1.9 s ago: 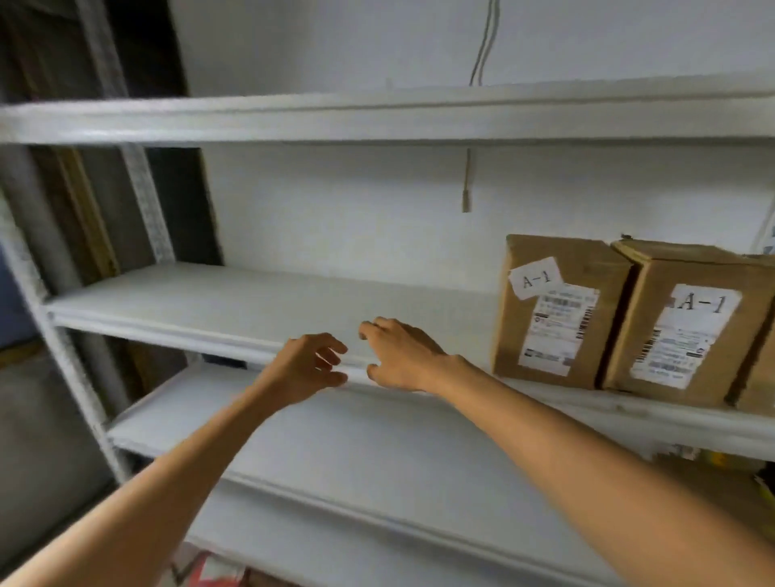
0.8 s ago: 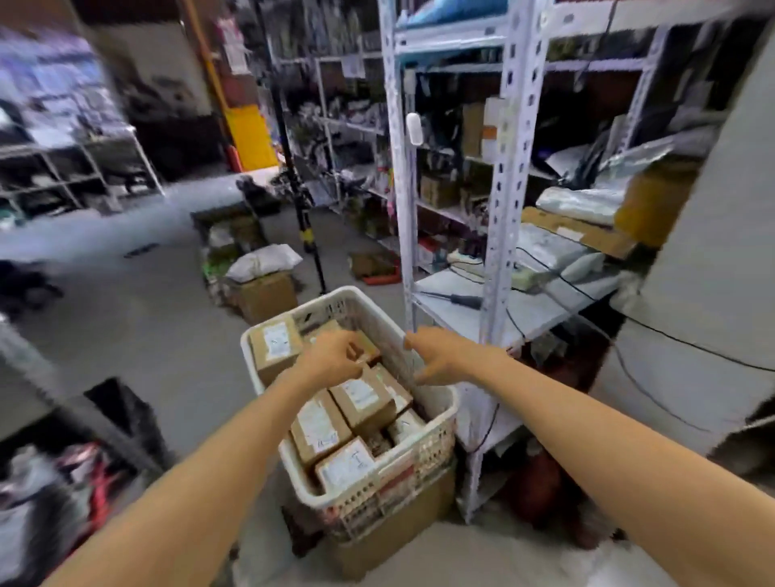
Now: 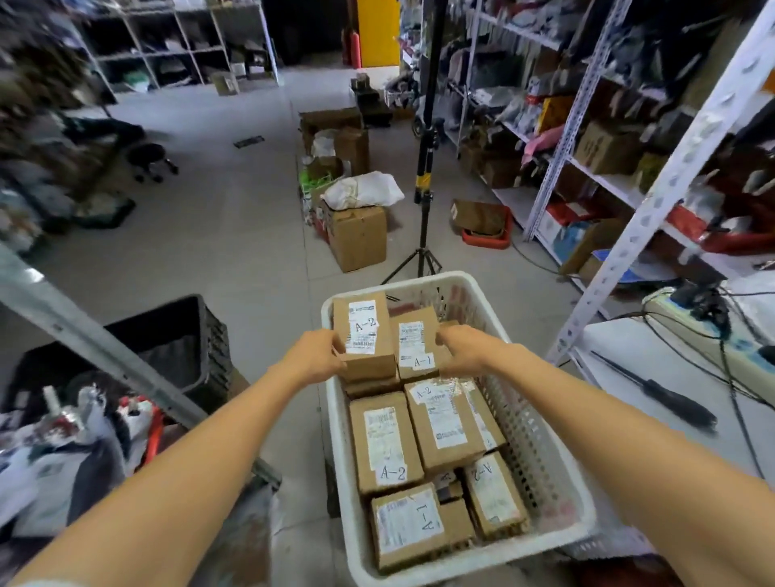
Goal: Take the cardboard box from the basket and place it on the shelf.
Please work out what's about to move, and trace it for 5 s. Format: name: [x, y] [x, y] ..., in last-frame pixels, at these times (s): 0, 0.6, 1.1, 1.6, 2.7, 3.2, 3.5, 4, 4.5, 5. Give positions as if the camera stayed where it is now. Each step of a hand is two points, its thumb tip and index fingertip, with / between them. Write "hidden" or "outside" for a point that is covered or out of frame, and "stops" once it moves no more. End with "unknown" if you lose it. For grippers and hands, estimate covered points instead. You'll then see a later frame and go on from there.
cardboard box with A-2 mid-label: [363, 333] [363, 333] [366, 325] [396, 355] [489, 356] [571, 540] outside hidden hidden hidden
left hand: [344, 366]/[343, 350] [332, 332]/[331, 318] [351, 344]/[343, 324] [382, 374]/[363, 335] [472, 388]/[439, 291] outside/[493, 436] outside unknown
right hand: [443, 369]/[439, 344] [392, 318]/[396, 305] [373, 340]/[390, 322] [394, 366]/[420, 342] [492, 388]/[573, 311] outside/[662, 474] outside unknown

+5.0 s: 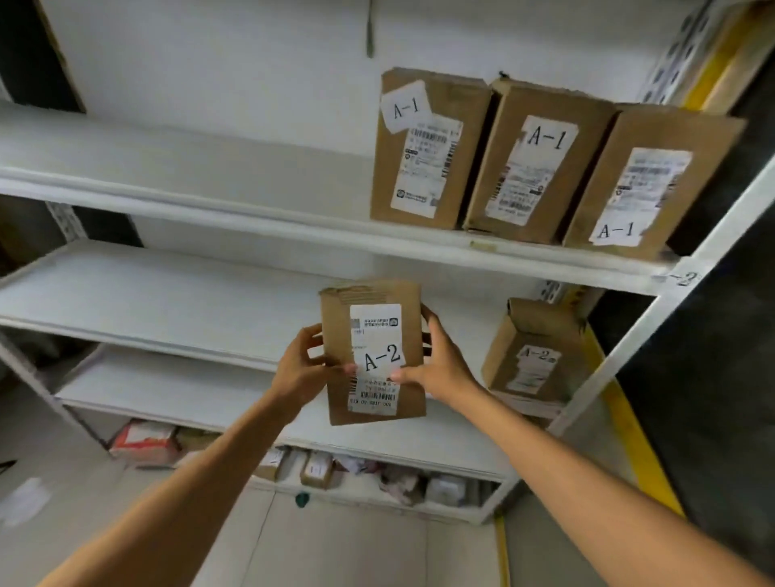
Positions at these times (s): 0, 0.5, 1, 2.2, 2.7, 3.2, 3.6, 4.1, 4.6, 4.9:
cardboard box with A-2 mid-label: [374, 352] [462, 313] [479, 312] hidden hidden hidden hidden hidden hidden hidden
left hand: [352, 371]/[334, 332] [434, 302]/[435, 321] [450, 311]/[435, 314] outside unknown
right hand: [389, 379]/[416, 305] [453, 343]/[476, 311] [484, 338]/[471, 312] outside unknown

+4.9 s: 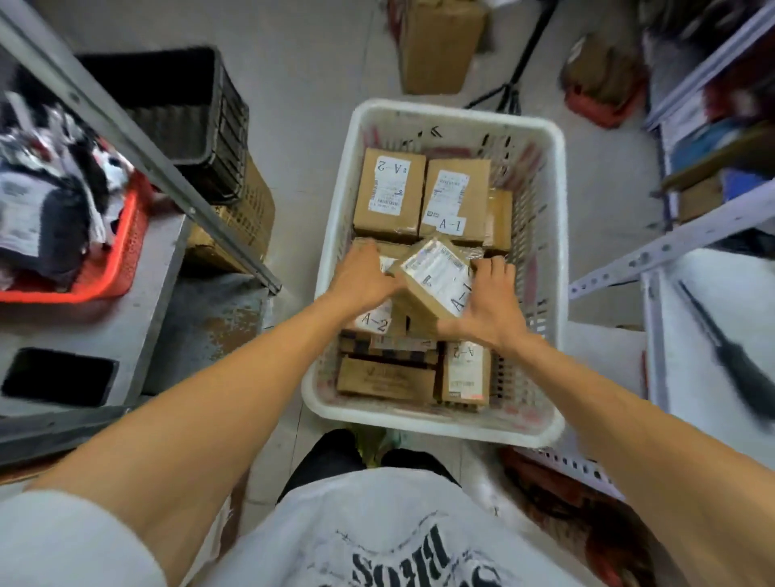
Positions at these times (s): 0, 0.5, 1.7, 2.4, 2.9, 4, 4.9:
small A-1 cardboard box: [436, 281] [468, 202] outside hidden hidden hidden hidden
left hand: [411, 278]/[384, 248] [461, 190]/[425, 139] outside unknown
right hand: [430, 327]/[469, 270] [507, 222]/[524, 212] outside unknown

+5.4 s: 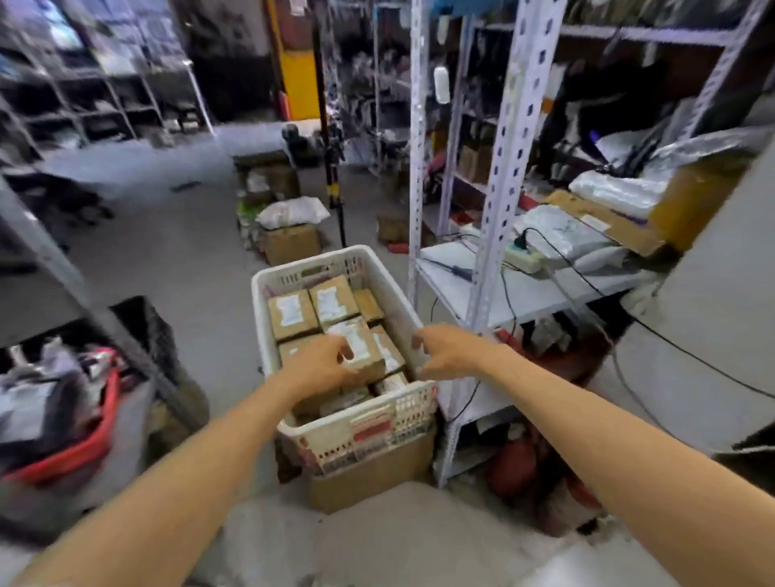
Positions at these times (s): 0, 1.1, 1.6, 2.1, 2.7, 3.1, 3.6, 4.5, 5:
taped cardboard box with tilted A-2 sticker: [356, 346] [356, 346] [351, 342] [361, 346] [368, 350] [364, 327] [340, 254] [397, 349] [751, 429]
left hand: [359, 370]/[352, 357] [313, 339]/[309, 333] [343, 356]/[330, 347] [354, 358]/[335, 349] [367, 359]/[344, 346] [359, 339]/[339, 320] [326, 271]/[304, 228] [370, 370]/[345, 287] [682, 429]/[705, 310]
right hand: [418, 369]/[422, 348] [361, 318]/[359, 312] [367, 341]/[369, 334] [358, 341]/[377, 339] [367, 358]/[385, 336] [362, 339]/[381, 313] [331, 271]/[367, 227] [382, 388]/[449, 310] [697, 465]/outside

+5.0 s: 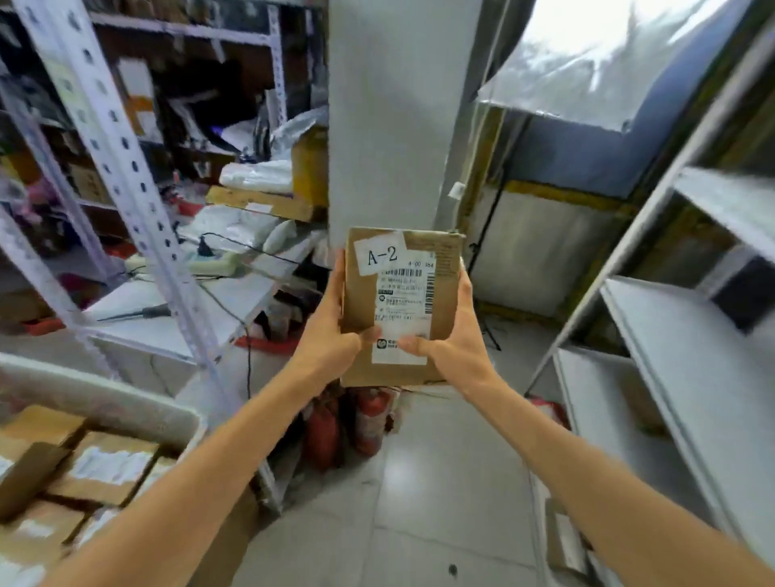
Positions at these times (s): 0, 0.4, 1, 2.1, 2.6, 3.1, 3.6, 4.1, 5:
taped cardboard box with tilted A-2 sticker: [401, 306] [583, 287] outside outside outside outside outside hidden hidden
left hand: [378, 330]/[344, 248] [554, 312]/[550, 214] outside outside outside outside [615, 402]/[620, 382] [378, 374]/[367, 350] outside
right hand: [395, 346]/[453, 261] [559, 323]/[675, 278] outside outside outside outside [654, 429]/[676, 415] [398, 371]/[391, 342] [34, 518]/[1, 492]

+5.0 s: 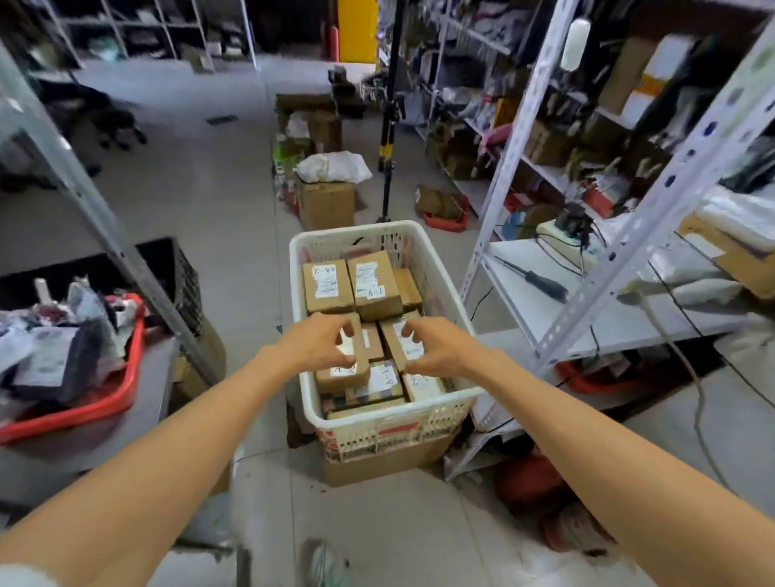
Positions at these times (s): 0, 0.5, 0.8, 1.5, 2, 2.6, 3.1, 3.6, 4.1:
A-2 cardboard box with yellowish label: [343, 353] [343, 353] [343, 353] [341, 343] [374, 346] [375, 344] [375, 240] [366, 153] [426, 233]
left hand: [359, 360]/[353, 333] [346, 339]/[340, 322] [350, 339]/[342, 330] [352, 366]/[319, 333] [373, 358]/[345, 342] [375, 359]/[342, 336] [367, 258]/[335, 216] [359, 173]/[317, 93] [416, 267]/[372, 151]
right hand: [405, 363]/[403, 330] [393, 333]/[388, 312] [377, 332]/[376, 317] [368, 355]/[376, 348] [382, 355]/[396, 338] [380, 354]/[387, 326] [377, 253]/[392, 211] [366, 173]/[414, 108] [422, 262]/[500, 174]

